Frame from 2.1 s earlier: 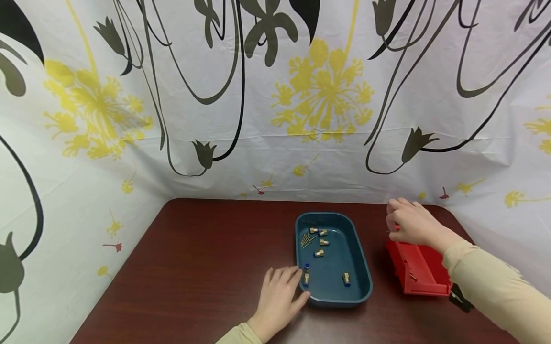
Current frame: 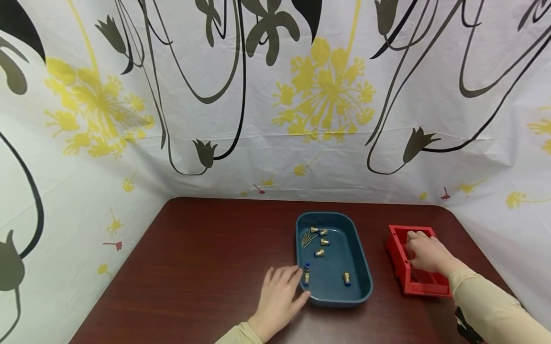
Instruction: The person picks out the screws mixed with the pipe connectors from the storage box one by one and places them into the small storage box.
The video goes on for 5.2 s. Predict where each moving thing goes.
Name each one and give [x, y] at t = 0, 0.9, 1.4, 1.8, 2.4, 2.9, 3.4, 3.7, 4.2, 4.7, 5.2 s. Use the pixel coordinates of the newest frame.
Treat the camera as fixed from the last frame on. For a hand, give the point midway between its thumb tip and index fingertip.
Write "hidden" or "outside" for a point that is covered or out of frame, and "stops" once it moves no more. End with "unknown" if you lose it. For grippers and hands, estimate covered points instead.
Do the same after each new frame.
right hand: [415, 263] [413, 266] [412, 267] [419, 263] [421, 244] [392, 224] [351, 224] [331, 230] [316, 239] [313, 244] [311, 246]

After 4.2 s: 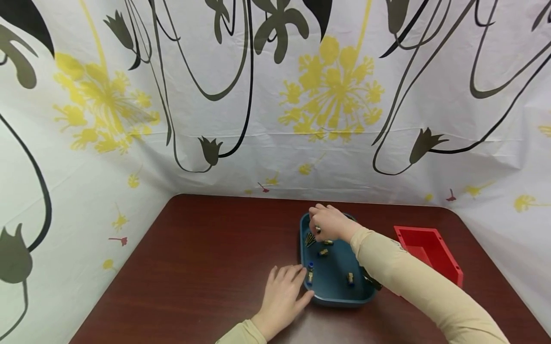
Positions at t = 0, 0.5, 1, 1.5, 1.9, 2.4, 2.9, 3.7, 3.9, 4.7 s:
right hand: [321, 239] [318, 244] [316, 246] [316, 247] [316, 245] [317, 246] [317, 247] [321, 241] [322, 239] [340, 232]

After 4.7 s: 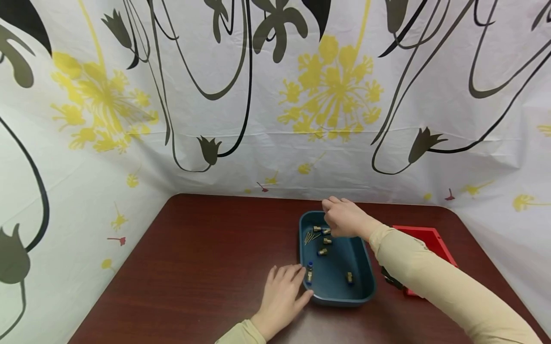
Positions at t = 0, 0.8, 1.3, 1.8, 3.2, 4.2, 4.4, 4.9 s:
right hand: [339, 232] [381, 232] [397, 233] [412, 237] [425, 259] [413, 263] [414, 264] [418, 257]

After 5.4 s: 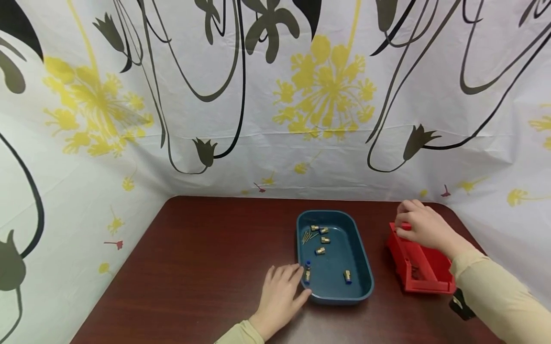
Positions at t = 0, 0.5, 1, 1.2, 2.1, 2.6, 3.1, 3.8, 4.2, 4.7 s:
right hand: [402, 232] [368, 225] [341, 221] [333, 224] [314, 235] [313, 239] stops

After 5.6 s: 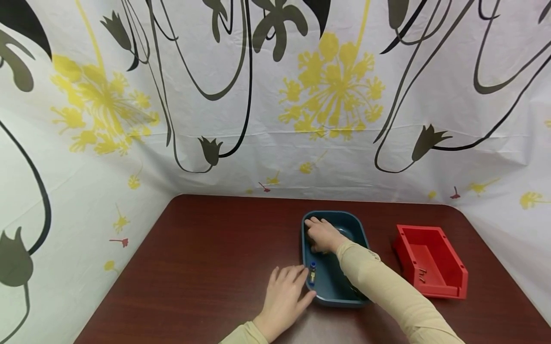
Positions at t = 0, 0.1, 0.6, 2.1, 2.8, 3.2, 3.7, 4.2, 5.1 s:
right hand: [318, 248] [318, 248] [323, 237] [373, 226] [402, 232] [419, 237] [430, 245] [427, 256] [420, 265]

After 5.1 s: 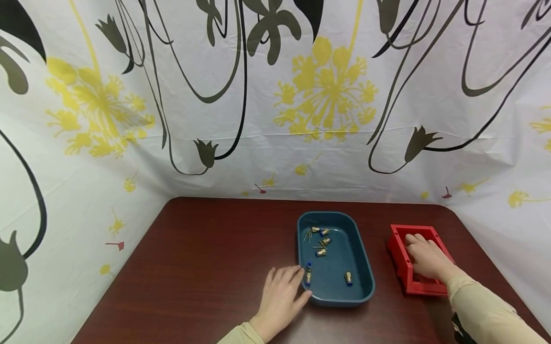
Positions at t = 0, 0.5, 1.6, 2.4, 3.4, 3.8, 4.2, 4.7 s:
right hand: [413, 263] [412, 265] [409, 235] [343, 226] [320, 239] [322, 241] stops

